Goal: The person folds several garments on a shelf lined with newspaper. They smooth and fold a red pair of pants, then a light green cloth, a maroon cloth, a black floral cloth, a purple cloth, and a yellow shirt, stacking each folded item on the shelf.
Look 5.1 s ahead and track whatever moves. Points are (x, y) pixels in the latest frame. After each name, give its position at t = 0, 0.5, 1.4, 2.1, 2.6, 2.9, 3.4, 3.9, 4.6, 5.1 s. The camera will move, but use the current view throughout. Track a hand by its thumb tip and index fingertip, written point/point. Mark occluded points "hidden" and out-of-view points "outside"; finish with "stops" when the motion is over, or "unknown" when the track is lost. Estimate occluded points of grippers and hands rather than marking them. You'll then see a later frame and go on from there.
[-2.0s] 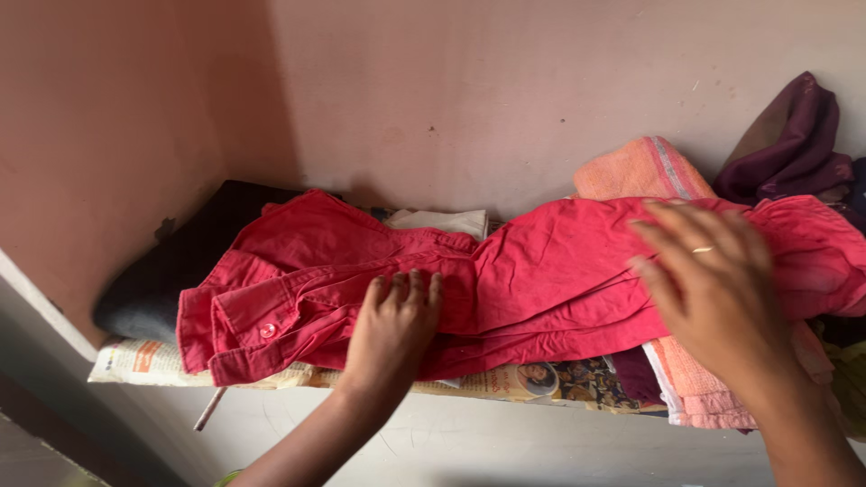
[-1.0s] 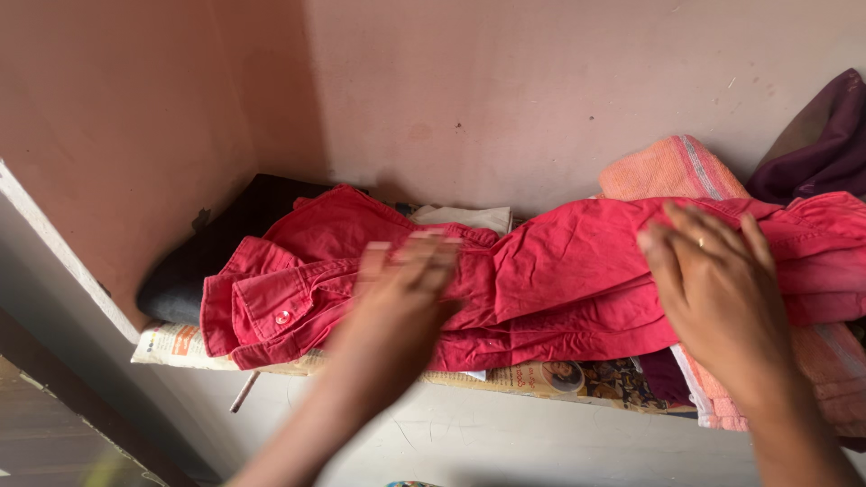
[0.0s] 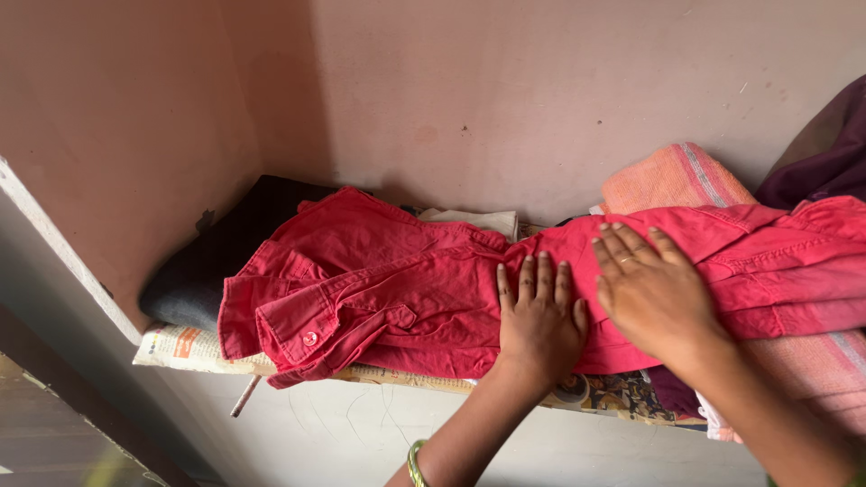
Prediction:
red pants: (541, 291) (549, 292) (526, 289) (507, 291) (474, 299) (458, 293) (432, 290) (445, 298) (485, 296) (462, 301)
left hand: (580, 301)/(559, 258) (575, 300)/(516, 262) (484, 316)/(445, 254) (305, 328)/(269, 302) (253, 284)/(234, 269) (260, 301)/(230, 268) (249, 303)/(251, 258) (260, 229)/(245, 225) (273, 203)/(276, 208) (291, 211)/(265, 179)
right hand: (600, 279)/(601, 238) (675, 246)/(717, 204) (673, 243)/(714, 212) (672, 235)/(707, 210) (413, 298)/(400, 282) (315, 315)/(291, 291) (367, 274)/(361, 265) (443, 230)/(431, 201) (320, 226)/(321, 223) (348, 227)/(355, 197)

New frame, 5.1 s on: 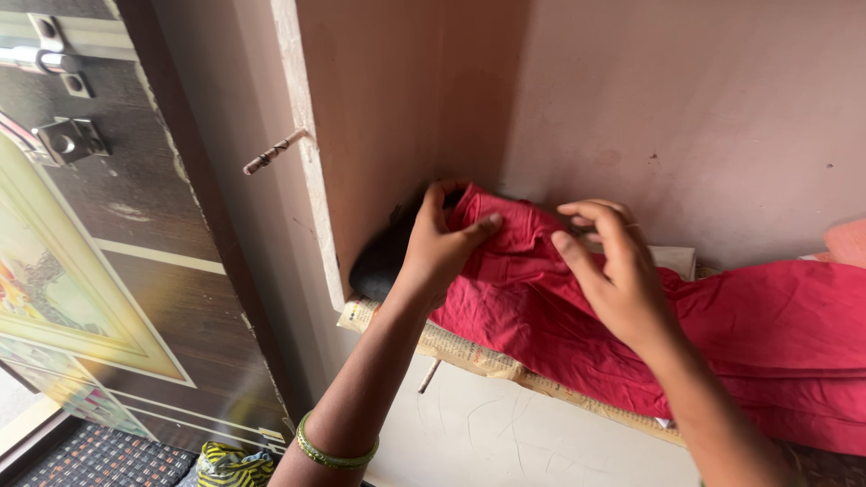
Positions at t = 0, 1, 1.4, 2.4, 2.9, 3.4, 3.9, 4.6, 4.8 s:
red pants: (670, 335) (673, 327) (671, 327) (727, 344) (715, 341) (677, 338) (636, 323) (647, 327) (637, 323)
left hand: (500, 214)/(472, 180) (578, 310)/(581, 271) (575, 318)/(557, 284) outside outside outside outside outside outside
right hand: (558, 239)/(565, 211) (579, 335)/(579, 290) (606, 355)/(618, 297) outside outside outside (840, 400)/(796, 350) outside outside

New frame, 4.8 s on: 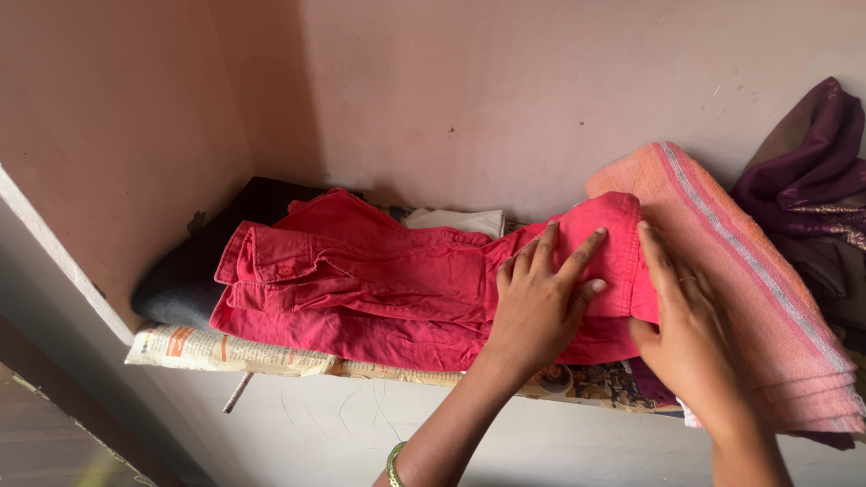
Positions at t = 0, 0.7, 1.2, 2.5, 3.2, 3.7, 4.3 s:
red pants: (440, 287) (443, 289) (392, 284) (380, 290) (384, 285) (384, 285) (399, 284)
left hand: (603, 286)/(601, 230) (613, 293)/(595, 241) (453, 233)/(490, 234) (449, 263)/(450, 229) (463, 266)/(453, 237) (464, 274)/(451, 236) (453, 262)/(443, 229)
right hand: (636, 315)/(652, 223) (646, 292)/(665, 242) (457, 302)/(471, 243) (464, 296)/(454, 252) (471, 254)/(495, 227) (492, 279)/(535, 254) (505, 257)/(505, 234)

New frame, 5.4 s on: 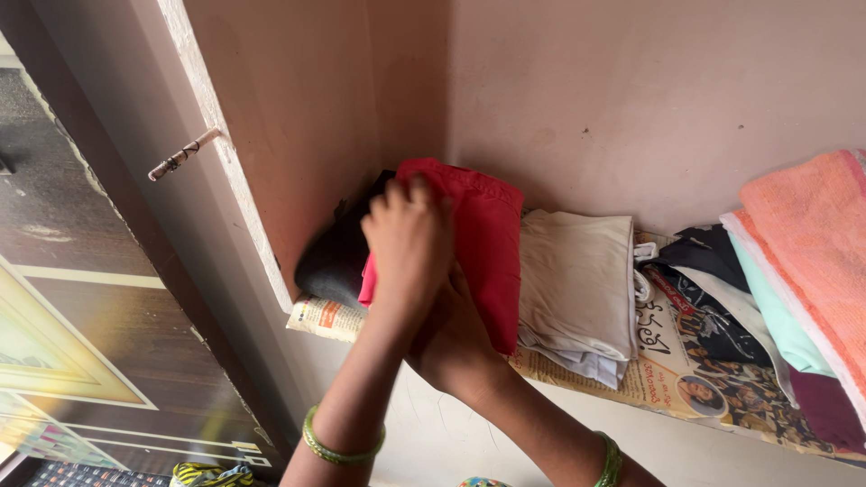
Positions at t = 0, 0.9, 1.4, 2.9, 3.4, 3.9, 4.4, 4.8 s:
red pants: (457, 250) (449, 259) (445, 262) (439, 254) (432, 254) (443, 263) (459, 257) (456, 252)
left hand: (450, 206)/(416, 184) (450, 235)/(431, 185) (424, 212)/(394, 186) (368, 283)/(371, 281) (488, 250)/(478, 212) (450, 221)/(431, 192) (431, 212)/(396, 197) (420, 218)/(386, 202)
right hand: (385, 316)/(396, 269) (407, 220)/(432, 185) (445, 234)/(479, 204) (462, 293)/(505, 244) (465, 303)/(503, 251) (466, 296)/(507, 251) (503, 244)/(486, 243) (488, 239)/(476, 236)

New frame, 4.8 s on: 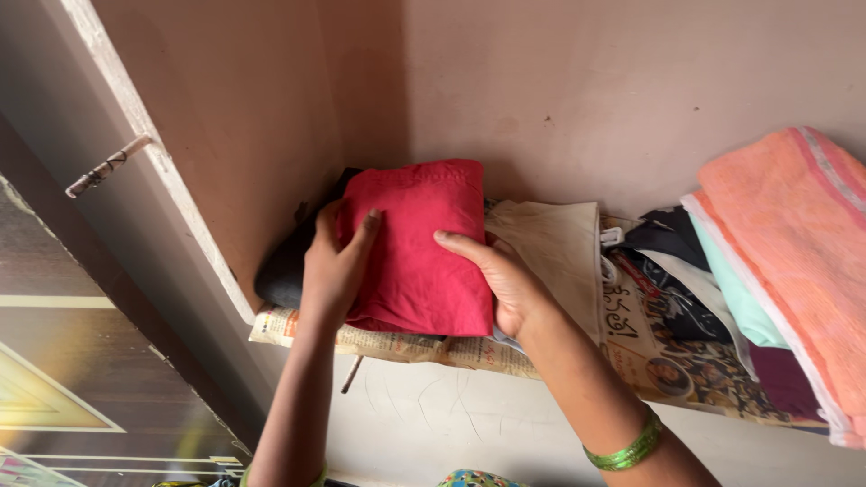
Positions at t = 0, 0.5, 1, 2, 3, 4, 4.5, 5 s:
red pants: (414, 249) (408, 242) (360, 189) (371, 238) (365, 233) (376, 235) stops
peach striped towel: (796, 264) (796, 264) (796, 264) (796, 264) (796, 264) (796, 264) outside (862, 321)
left hand: (373, 216)/(340, 202) (341, 203)/(341, 200) (288, 166)/(282, 150) (371, 207)/(367, 181) (360, 196)/(336, 190) (682, 379)/(659, 307) (830, 381)/(768, 318) (813, 337)/(760, 308)
right hand: (443, 234)/(434, 231) (446, 228)/(438, 218) (407, 193)/(392, 191) (372, 191)/(383, 179) (388, 221)/(427, 184) (856, 280)/outside outside outside

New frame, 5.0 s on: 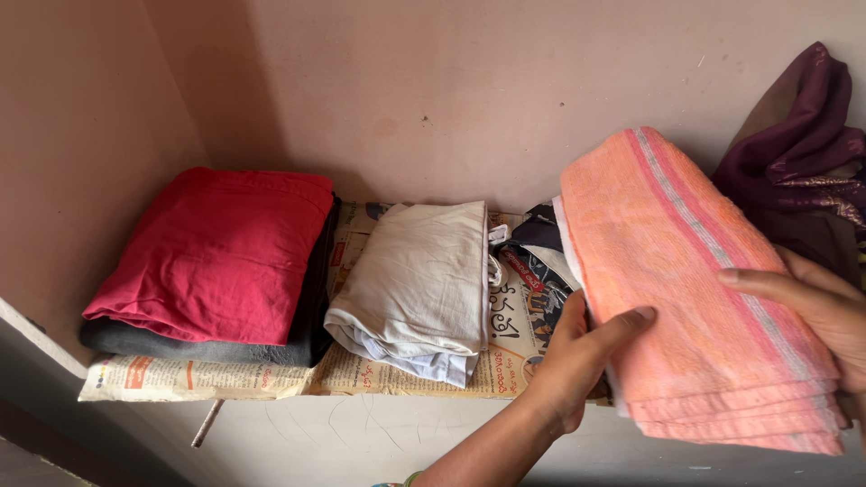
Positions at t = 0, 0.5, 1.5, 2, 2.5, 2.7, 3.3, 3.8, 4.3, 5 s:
peach striped towel: (690, 291) (542, 228) (423, 286) (417, 289) (407, 286) stops
light green cloth: (597, 268) (597, 268) (597, 268) (597, 268) (657, 255) (664, 258) (663, 254) (625, 242) (433, 192) (221, 219)
left hand: (648, 312)/(618, 287) (512, 233)/(487, 194) (389, 262)/(382, 225) (433, 277)/(412, 264) (575, 301)/(557, 278) (624, 283)/(587, 256) (627, 251)/(605, 272) (601, 238)/(551, 210) (379, 199)/(382, 170) (154, 218)/(163, 200)
right hand: (724, 273)/(720, 259) (595, 209)/(566, 194) (449, 293)/(449, 257) (563, 280)/(565, 238) (715, 255)/(751, 238) (715, 255)/(737, 249) (709, 250)/(697, 250) (672, 246)/(657, 233) (456, 210)/(454, 181) (235, 228)/(267, 173)

